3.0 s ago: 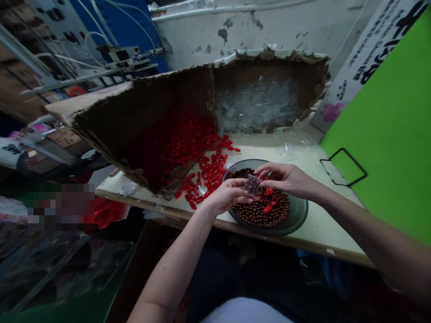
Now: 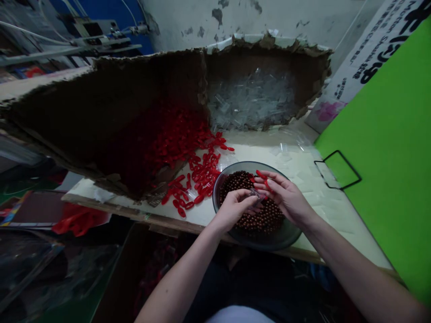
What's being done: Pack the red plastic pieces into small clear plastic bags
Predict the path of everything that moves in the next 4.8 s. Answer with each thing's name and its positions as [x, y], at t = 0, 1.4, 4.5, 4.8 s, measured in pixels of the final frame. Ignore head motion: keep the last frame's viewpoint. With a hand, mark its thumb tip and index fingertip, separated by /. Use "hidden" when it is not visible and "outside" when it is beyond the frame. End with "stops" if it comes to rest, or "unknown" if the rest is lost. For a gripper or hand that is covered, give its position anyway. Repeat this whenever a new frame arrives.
small clear plastic bag: hidden hidden [235, 193] [244, 192]
bunch of red plastic pieces: [263, 181] [263, 192] hidden hidden
left hand: [260, 198]/[261, 199] [258, 195]/[257, 200] [157, 233]/[154, 228] [234, 205]/[230, 187]
right hand: [267, 181]/[260, 174] [268, 166]/[259, 167] [237, 193]/[238, 189] [251, 191]/[251, 185]

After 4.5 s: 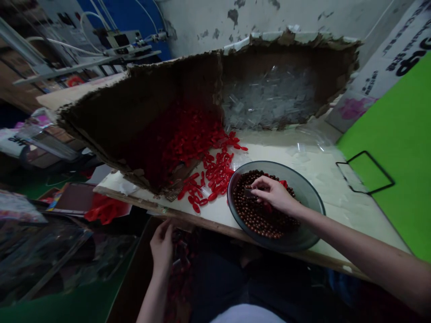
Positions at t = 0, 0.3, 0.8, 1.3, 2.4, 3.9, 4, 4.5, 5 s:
small clear plastic bag: [250, 191] [261, 190] [268, 198] [258, 196] [258, 188] [267, 193] stops
bunch of red plastic pieces: hidden hidden hidden hidden [277, 186] [267, 177] [266, 178] [264, 179] [268, 184]
left hand: [175, 225]/[172, 220] [251, 202]/[246, 185] [270, 204]/[269, 191] [258, 201]/[259, 189] [259, 192]/[256, 183] [269, 192]/[267, 187] stops
right hand: [252, 192]/[253, 188] [268, 189]/[268, 184] [278, 201]/[272, 189] [270, 203]/[270, 199] [278, 189]/[277, 187] [277, 184]/[272, 180] [278, 183]/[272, 182] [274, 185]/[273, 184] [279, 192]/[273, 187]

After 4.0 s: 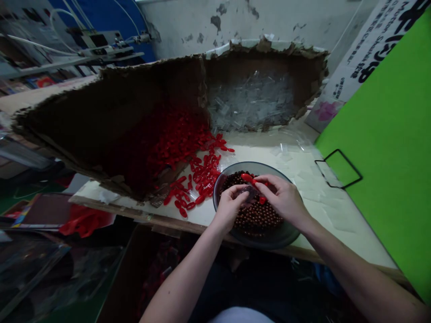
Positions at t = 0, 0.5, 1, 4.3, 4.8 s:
small clear plastic bag: hidden hidden hidden [330, 205] [255, 216]
right hand: [259, 184]/[254, 182] [256, 185]/[255, 185] [261, 192]/[255, 187] [332, 208]/[340, 206] [252, 217]/[254, 214]

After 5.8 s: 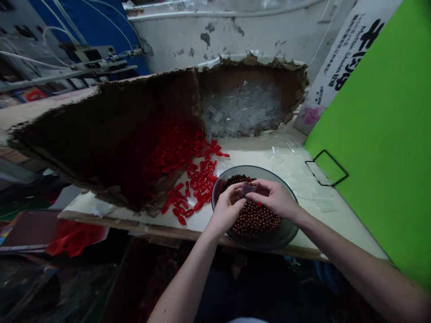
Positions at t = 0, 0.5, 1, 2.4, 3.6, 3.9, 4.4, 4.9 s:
small clear plastic bag: [246, 190] [251, 198] [252, 200] [252, 187] [248, 187] [246, 188] [250, 195] [252, 199]
left hand: [248, 200]/[246, 185] [253, 201]/[251, 197] [253, 204]/[254, 198] [257, 198]/[252, 182] [242, 188]/[244, 182] [245, 189]/[243, 186] [251, 196]/[249, 193] [256, 200]/[254, 195]
right hand: [249, 195]/[246, 188] [257, 202]/[252, 195] [259, 202]/[259, 197] [261, 192]/[258, 192] [257, 199]/[259, 197] [262, 194]/[259, 183] [267, 188]/[258, 180] [264, 194]/[250, 190]

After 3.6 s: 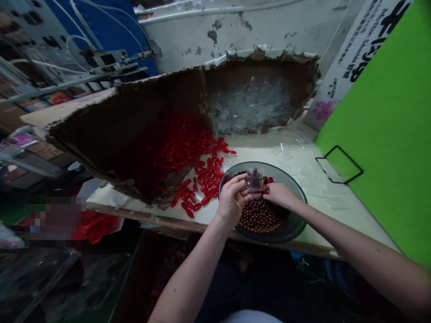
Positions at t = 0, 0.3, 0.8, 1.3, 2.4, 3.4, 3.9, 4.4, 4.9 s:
small clear plastic bag: [254, 180] [251, 182] [255, 189] [257, 192] [259, 206] [212, 214] hidden hidden hidden
bunch of red plastic pieces: [268, 184] [272, 182] [271, 180] [268, 190] [265, 195] [214, 207] hidden hidden hidden
left hand: [247, 182]/[249, 176] [251, 182]/[249, 180] [256, 190]/[255, 187] [261, 194]/[260, 189] [264, 199]/[262, 200] [214, 208]/[211, 208] unknown
right hand: [264, 195]/[266, 193] [268, 189]/[265, 178] [273, 182]/[264, 175] [270, 188]/[256, 184] [277, 168]/[262, 169] [325, 173]/[320, 170] [312, 194]/[315, 189] unknown

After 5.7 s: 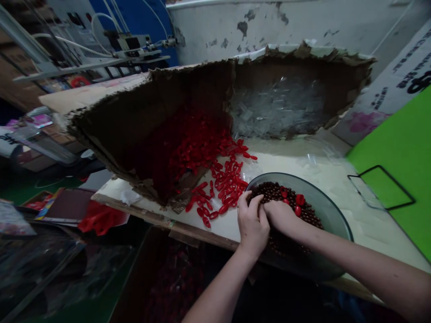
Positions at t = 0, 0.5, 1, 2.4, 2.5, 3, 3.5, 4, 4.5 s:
small clear plastic bag: [291, 224] [281, 210] [297, 213] [280, 197] [281, 197] [290, 204] [289, 207] stops
bunch of red plastic pieces: [293, 197] [293, 197] hidden [288, 193] [285, 190] [302, 194] [295, 195] [293, 197] [290, 198]
left hand: [259, 207]/[264, 196] [257, 207]/[264, 193] [299, 218]/[296, 208] [283, 199]/[275, 194] [284, 198]/[275, 193] [294, 205]/[285, 200] [295, 207]/[287, 202] stops
right hand: [268, 211]/[265, 217] [279, 215]/[272, 208] [307, 222]/[296, 203] [286, 194]/[289, 191] [282, 195]/[286, 192] [300, 193]/[293, 186] [302, 201]/[292, 189] [304, 205]/[292, 192] [303, 208]/[290, 194]

